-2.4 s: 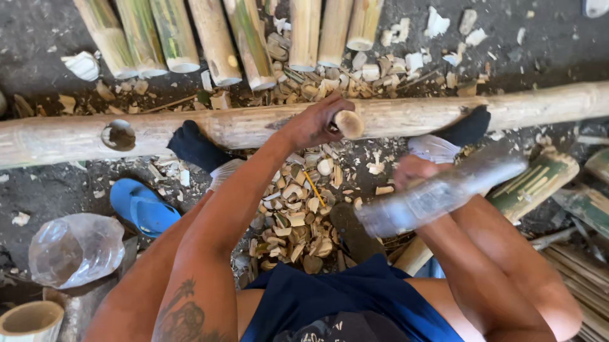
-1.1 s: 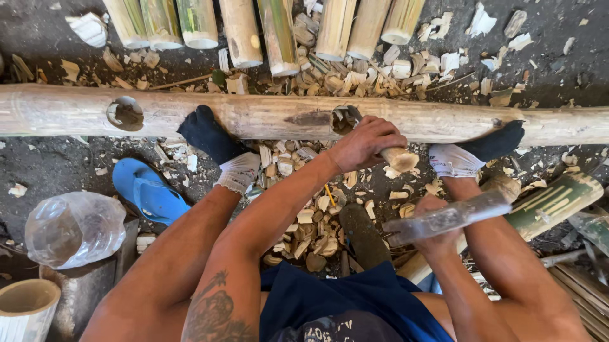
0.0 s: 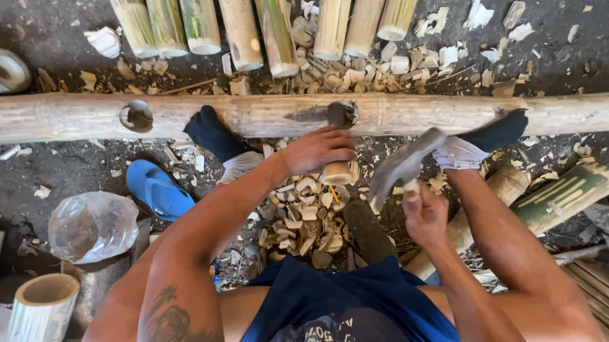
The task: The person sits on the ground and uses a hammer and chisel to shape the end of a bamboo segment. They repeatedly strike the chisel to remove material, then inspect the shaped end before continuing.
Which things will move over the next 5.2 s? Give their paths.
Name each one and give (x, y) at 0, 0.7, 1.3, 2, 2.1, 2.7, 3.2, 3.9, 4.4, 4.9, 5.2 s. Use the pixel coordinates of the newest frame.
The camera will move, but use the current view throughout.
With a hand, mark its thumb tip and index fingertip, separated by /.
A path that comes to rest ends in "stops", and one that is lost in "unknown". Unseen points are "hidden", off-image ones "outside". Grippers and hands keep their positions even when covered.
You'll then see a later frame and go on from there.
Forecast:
claw hammer with wooden handle: (409, 181) (366, 208) (343, 207) (329, 206) (345, 245) (377, 119) (387, 128) (427, 165) (383, 202) (367, 170) (380, 194)
wooden-handled chisel: (339, 147) (334, 148) (332, 141) (331, 129) (333, 129) (344, 128) (352, 127) (357, 154) (346, 144) (345, 128) (349, 123)
left hand: (335, 167)/(356, 154) (334, 158)/(348, 149) (333, 159)/(343, 141) (334, 149)/(343, 128) (334, 147)/(344, 125) (360, 102)/(368, 90) (373, 140)/(367, 117) (348, 163)/(374, 160) (344, 160)/(366, 148) (343, 146)/(366, 123) (345, 133)/(367, 112)
right hand: (407, 195)/(405, 201) (360, 209)/(382, 204) (345, 217)/(371, 202) (342, 213)/(366, 200) (343, 213)/(364, 195) (381, 122)/(386, 129) (391, 140)/(391, 149) (424, 182)/(422, 192) (379, 213)/(395, 205) (361, 186)/(382, 178) (371, 167)/(384, 158)

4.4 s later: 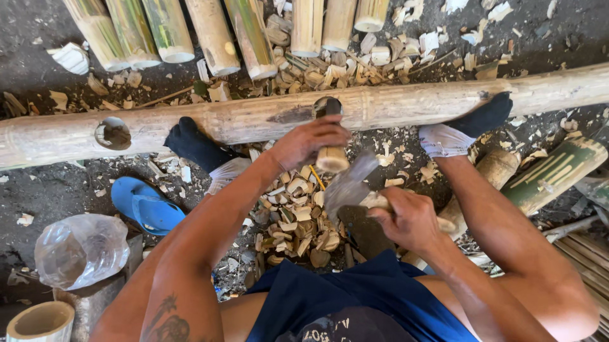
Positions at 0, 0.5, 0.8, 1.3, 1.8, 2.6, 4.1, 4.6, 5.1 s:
claw hammer with wooden handle: (371, 198) (352, 166) (367, 190) (403, 143) (357, 192) (354, 112) (406, 175) (406, 180) (395, 184)
wooden-handled chisel: (331, 141) (329, 124) (332, 119) (329, 142) (323, 129) hidden (337, 134) (335, 131) (335, 127)
left hand: (331, 156)/(351, 143) (328, 143)/(350, 118) (330, 129)/(349, 107) (326, 152)/(343, 138) (320, 138)/(336, 121) (336, 130)/(338, 106) (344, 152)/(350, 133) (345, 149)/(352, 129) (342, 146)/(349, 123)
right hand: (367, 209)/(383, 199) (346, 184)/(368, 174) (356, 163)/(369, 152) (399, 156)/(407, 163) (353, 188)/(378, 187) (361, 125)/(370, 133) (400, 191)/(406, 177) (399, 195)/(404, 178) (382, 174)/(384, 174)

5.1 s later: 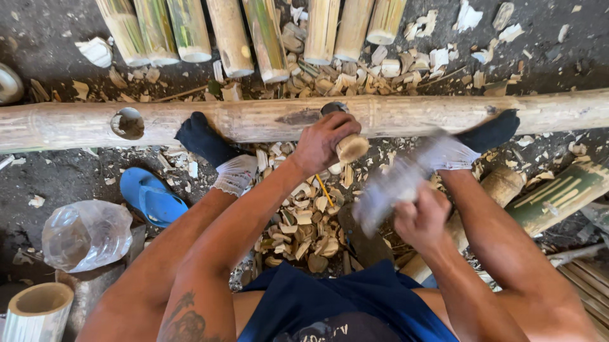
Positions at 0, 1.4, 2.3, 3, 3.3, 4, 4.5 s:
claw hammer with wooden handle: (402, 192) (410, 135) (361, 105) (376, 160) (369, 180) hidden hidden
wooden-handled chisel: (344, 133) (345, 142) (336, 130) (330, 122) (327, 163) (308, 177) (308, 177)
tan bamboo segment: (323, 30) (323, 30) (323, 30) (323, 30) (323, 30) outside (329, 52)
left hand: (350, 152)/(358, 129) (343, 153)/(358, 144) (332, 139)/(350, 119) (348, 129)/(341, 101) (336, 177)/(336, 158) (299, 76)/(302, 66) (314, 104)/(312, 97)
right hand: (389, 181)/(391, 181) (405, 152)/(407, 156) (367, 121)/(378, 136) (378, 164)/(382, 175) (375, 173)/(380, 176) (311, 41)/(337, 45) (332, 114)/(337, 114)

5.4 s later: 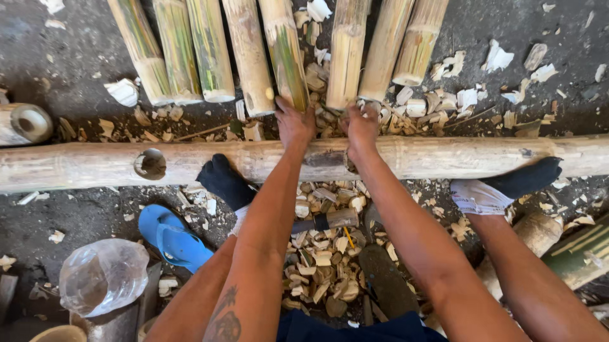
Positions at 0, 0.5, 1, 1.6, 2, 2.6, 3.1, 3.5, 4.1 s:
claw hammer with wooden handle: hidden hidden (395, 235) (532, 254) hidden outside outside (421, 210) (413, 248)
tan bamboo segment: (347, 48) (368, 83) stops
green-streaked bamboo segment: (284, 49) (323, 100) (355, 128) (373, 133) (389, 134) (398, 128) (392, 155) (397, 189) (418, 172)
left hand: (312, 108)/(274, 99) (328, 114)/(311, 114) (378, 152)/(350, 104) (382, 156)/(358, 96) (389, 166)/(374, 103) (391, 169)/(373, 101) (412, 157)/(381, 92) (418, 202)/(398, 127) (425, 207)/(405, 136)
right hand: (350, 102)/(357, 104) (352, 166)/(356, 150) (384, 228)/(391, 215) (484, 188)/(494, 181) outside (513, 166)/(538, 151) (487, 174)/(502, 167) (410, 203)/(416, 201) (405, 142)/(386, 132)

